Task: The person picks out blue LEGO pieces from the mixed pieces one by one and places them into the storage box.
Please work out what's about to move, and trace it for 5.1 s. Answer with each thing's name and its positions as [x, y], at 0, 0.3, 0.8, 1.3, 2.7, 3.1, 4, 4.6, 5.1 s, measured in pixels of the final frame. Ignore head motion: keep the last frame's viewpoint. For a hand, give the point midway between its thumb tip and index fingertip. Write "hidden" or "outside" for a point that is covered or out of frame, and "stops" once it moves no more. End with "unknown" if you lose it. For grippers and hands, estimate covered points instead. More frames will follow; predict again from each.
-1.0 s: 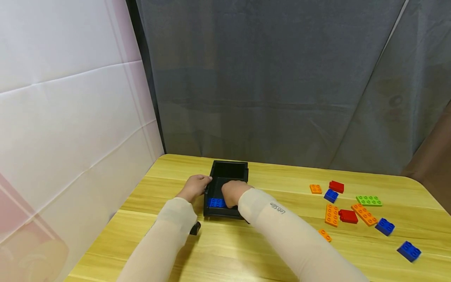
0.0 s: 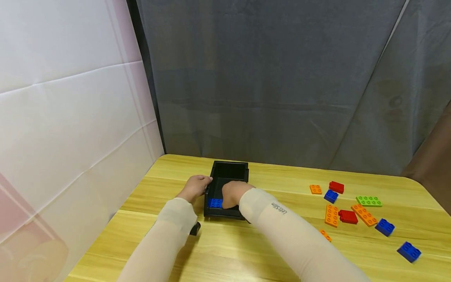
right hand: [217, 204] [217, 204] [216, 203] [212, 198] [231, 181] [239, 181] [262, 184] [275, 187] [287, 189]

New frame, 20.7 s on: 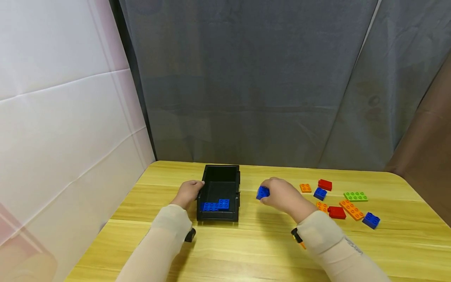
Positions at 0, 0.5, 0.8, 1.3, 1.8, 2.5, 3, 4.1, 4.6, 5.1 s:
blue square LEGO brick: [263, 193] [252, 192] [247, 193] [241, 194] [233, 196] [219, 198] [216, 197] [211, 193] stops
right hand: [251, 194] [240, 194] [234, 195] [229, 195] [221, 195] [208, 198] [205, 197] [201, 193] stops

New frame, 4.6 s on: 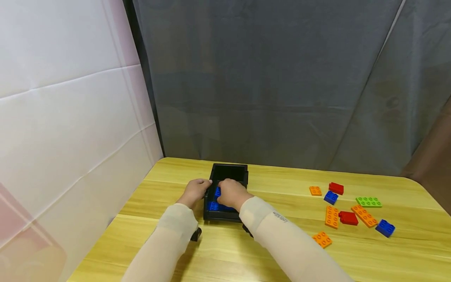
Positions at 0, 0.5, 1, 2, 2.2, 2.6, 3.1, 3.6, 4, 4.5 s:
right hand: [209, 192] [208, 192] [206, 195] [209, 199] [209, 200] [209, 201] [208, 203] [208, 203] [208, 202] [207, 190]

